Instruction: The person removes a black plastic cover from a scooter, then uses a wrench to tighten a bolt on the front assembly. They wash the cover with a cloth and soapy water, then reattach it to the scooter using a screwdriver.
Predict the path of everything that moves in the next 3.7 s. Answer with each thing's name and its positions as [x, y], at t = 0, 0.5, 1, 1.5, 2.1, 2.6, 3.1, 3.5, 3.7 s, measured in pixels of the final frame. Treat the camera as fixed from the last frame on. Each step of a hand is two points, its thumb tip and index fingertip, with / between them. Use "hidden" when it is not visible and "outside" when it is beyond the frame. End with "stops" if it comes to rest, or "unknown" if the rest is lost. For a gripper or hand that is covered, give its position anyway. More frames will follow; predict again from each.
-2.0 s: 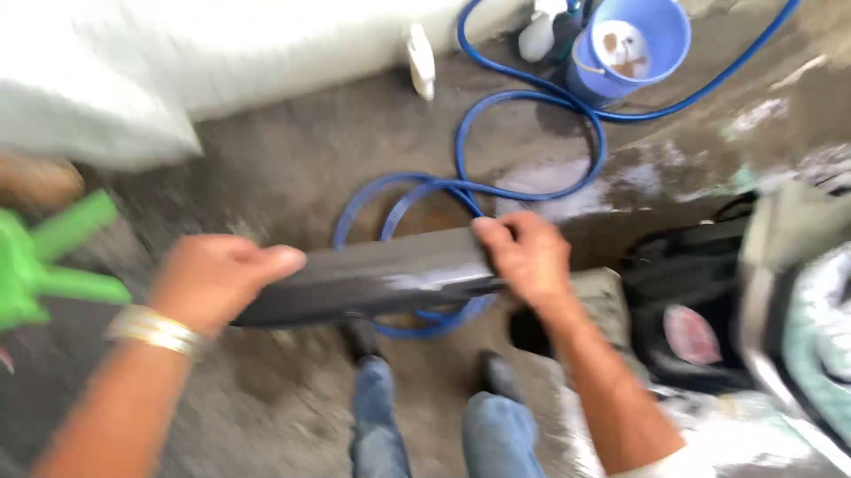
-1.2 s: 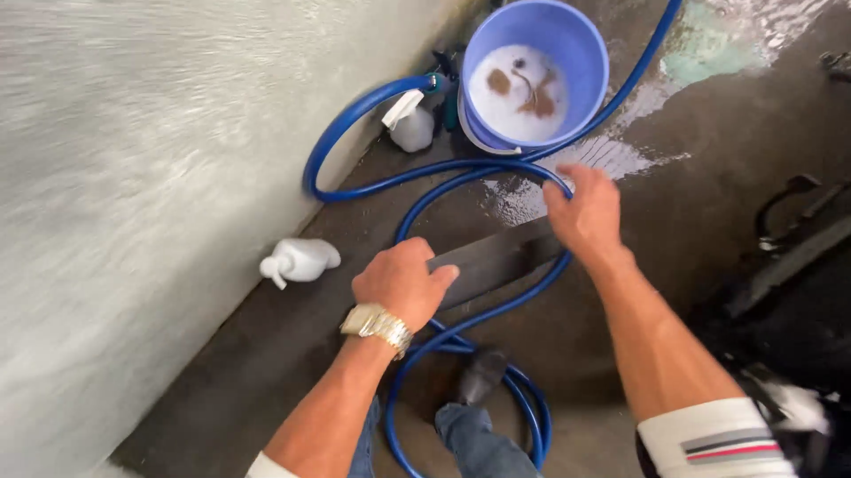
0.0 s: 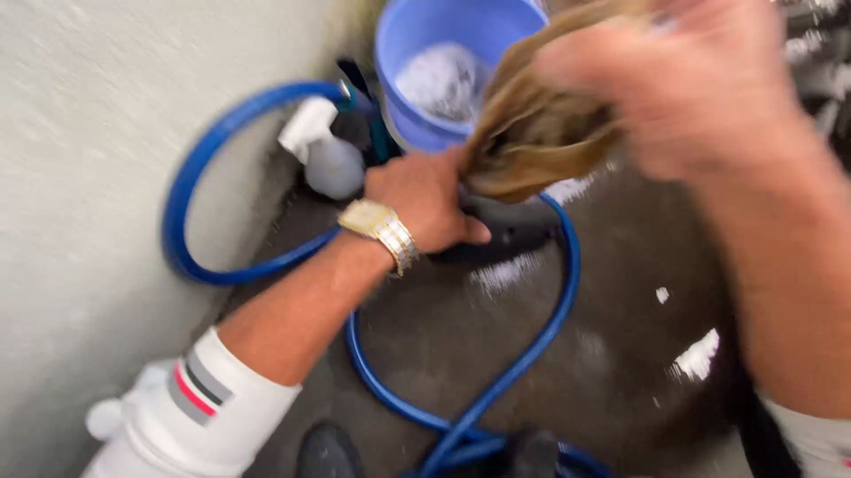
black plastic exhaust cover: [479, 228] [461, 265] [498, 254] [501, 260] [520, 250] [526, 240] [524, 244] [489, 248] [486, 245]
brown washing cloth: [545, 119] [467, 232] [472, 233] [524, 205] [525, 228] [467, 242] [448, 244] [546, 209] [544, 201]
left hand: [486, 238]/[473, 164] [430, 315]/[409, 254] [466, 317]/[439, 263] [460, 309]/[458, 236] [501, 231]/[500, 216] [443, 245]/[445, 220] [420, 232]/[421, 228] [411, 238]/[408, 247] [409, 231]/[405, 233]
right hand: [541, 55]/[583, 41] [478, 224]/[495, 217] [475, 260]/[487, 261] [516, 221]/[511, 209] [526, 208]/[535, 195] [461, 225]/[475, 232] [420, 260]/[443, 248] [560, 204]/[570, 204] [563, 198]/[576, 198]

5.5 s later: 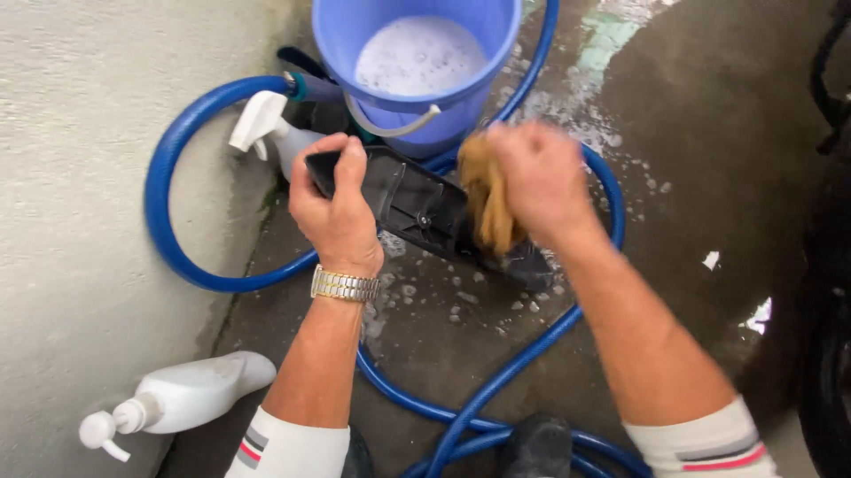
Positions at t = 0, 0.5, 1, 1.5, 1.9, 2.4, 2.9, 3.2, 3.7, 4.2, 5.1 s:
black plastic exhaust cover: [428, 215] [330, 206] [423, 199] [481, 214] [484, 221] [494, 238] [451, 227] [464, 195] [497, 159] [524, 183] [468, 97]
brown washing cloth: [489, 190] [435, 89] [423, 55] [417, 215] [424, 215] [408, 227] [494, 214] [498, 192] [529, 215] [532, 226] [471, 147]
left hand: [355, 149]/[341, 142] [230, 174]/[241, 170] [314, 184]/[341, 178] [342, 207]/[372, 204] [352, 227]/[375, 218] [364, 225]/[377, 222] [372, 189]/[385, 185] [380, 153]/[394, 151] [450, 85]/[449, 104] [488, 119]/[495, 117] [454, 64]/[452, 72]
right hand: [478, 136]/[488, 165] [410, 107]/[428, 102] [432, 73]/[405, 40] [417, 250]/[408, 223] [420, 232]/[421, 215] [393, 234]/[407, 223] [509, 200]/[522, 190] [502, 204]/[508, 185] [543, 200]/[545, 208] [534, 217]/[544, 220] [479, 175]/[491, 149]

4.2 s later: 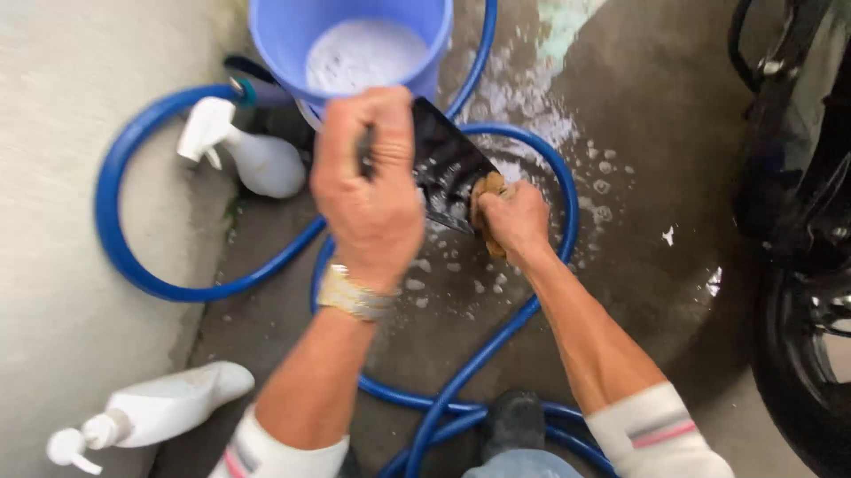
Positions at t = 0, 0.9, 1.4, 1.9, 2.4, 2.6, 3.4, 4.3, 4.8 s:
black plastic exhaust cover: [436, 162] [372, 85] [343, 168] [325, 208] [309, 198] [251, 101] [557, 131] [508, 249] hidden
brown washing cloth: [489, 210] [415, 137] [457, 190] [486, 109] [353, 50] [364, 73] [364, 73] [364, 73] hidden
left hand: [392, 104]/[403, 103] [351, 55]/[356, 63] [257, 119]/[272, 117] [220, 118]/[229, 134] [177, 107]/[207, 127] outside/[145, 25] [379, 69]/[384, 36] [552, 61]/[383, 84] outside
right hand: [484, 199]/[494, 202] [414, 162]/[422, 136] [436, 190]/[449, 175] [469, 116]/[469, 83] [328, 56]/[323, 12] [314, 53]/[327, 19] [593, 176]/[617, 161] [684, 326]/[672, 325] unknown

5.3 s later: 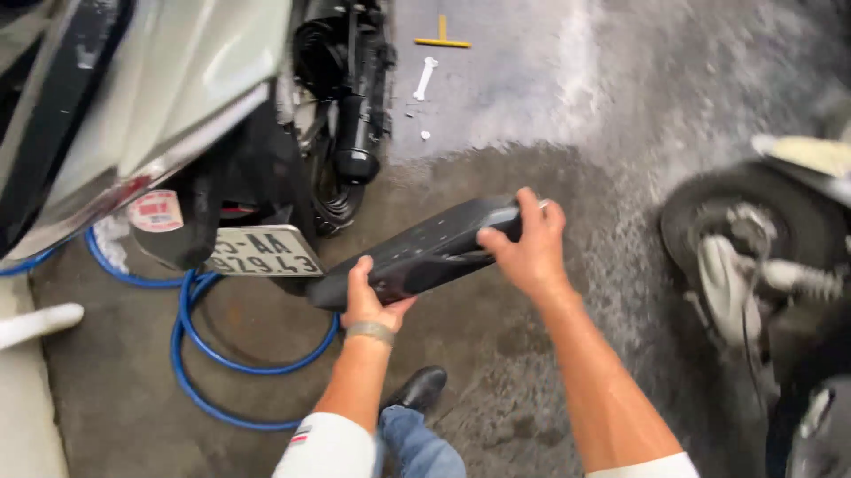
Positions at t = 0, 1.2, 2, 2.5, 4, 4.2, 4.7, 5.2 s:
black plastic exhaust cover: [425, 255] [470, 13] [409, 83] [412, 89] [407, 88] [407, 84] stops
left hand: [366, 256]/[362, 292] [474, 69]/[463, 120] [423, 115]/[417, 130] [423, 135]/[392, 127] [417, 133]/[399, 114] [417, 131]/[397, 114] [420, 129]/[400, 108] [423, 135]/[397, 116]
right hand: [485, 234]/[519, 196] [453, 32]/outside [433, 89]/[383, 64] [425, 97]/[384, 88] [425, 41]/[404, 19] [423, 37]/[402, 16] [425, 31]/[403, 13] [425, 38]/[406, 24]

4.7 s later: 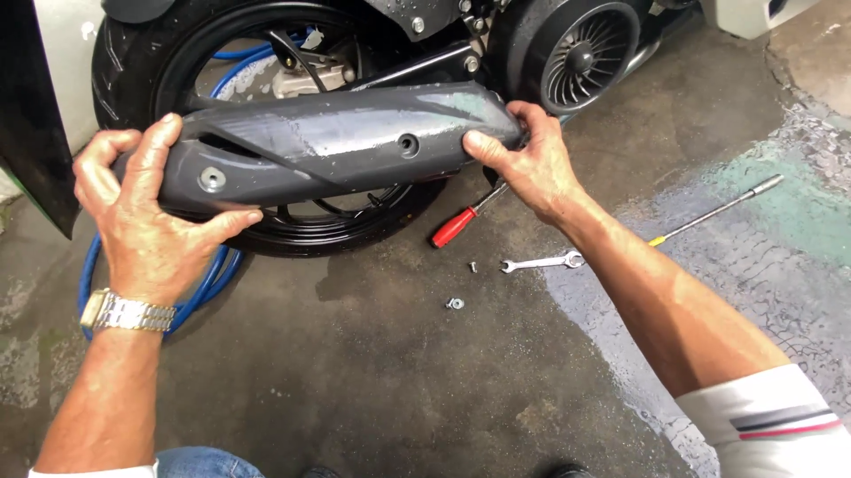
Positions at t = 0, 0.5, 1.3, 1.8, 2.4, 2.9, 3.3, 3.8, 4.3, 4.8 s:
black plastic exhaust cover: [332, 143] [332, 150] [341, 153] [340, 153] [400, 267] [394, 204] [280, 179] [268, 167] [259, 168] [261, 170]
left hand: [256, 217]/[176, 125] [252, 229]/[163, 131] [256, 225]/[176, 122] [252, 224]/[178, 119] [361, 371]/[336, 340] [440, 326]/[445, 305] [424, 278]/[413, 247] [138, 206]/[93, 203] [143, 181]/[90, 181] [152, 174]/[97, 181]
right hand: [469, 140]/[506, 109] [466, 153]/[498, 128] [473, 155]/[497, 138] [476, 152]/[503, 134] [458, 235]/[454, 150] [400, 289]/[414, 173] [361, 252]/[349, 123] [300, 230]/[253, 123] [292, 230]/[239, 120] [297, 239]/[253, 99]

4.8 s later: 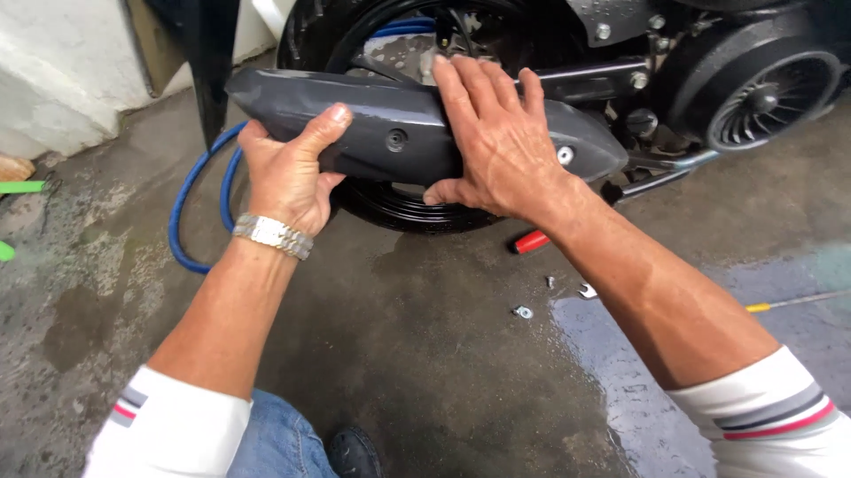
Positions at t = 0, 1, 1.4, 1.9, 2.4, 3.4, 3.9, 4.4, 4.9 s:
black plastic exhaust cover: [425, 133] [429, 133] [431, 130] [436, 126] [436, 125] [409, 155] [416, 157] [424, 159] [401, 137]
small silver bolt: [551, 281] [551, 281] [551, 281] [551, 281] [551, 281] [551, 281] [551, 281] [557, 243] [570, 166]
left hand: [343, 112]/[282, 107] [340, 112]/[292, 96] [341, 112]/[296, 97] [344, 114]/[303, 88] [346, 114]/[305, 88] [310, 129]/[310, 115] unknown
right hand: [427, 206]/[444, 65] [571, 202]/[613, 137] [577, 200]/[611, 126] [575, 191]/[611, 115] [575, 194]/[609, 116] [578, 309]/[564, 289] [509, 326]/[513, 299] [539, 283]/[547, 281] [575, 171]/[583, 158]

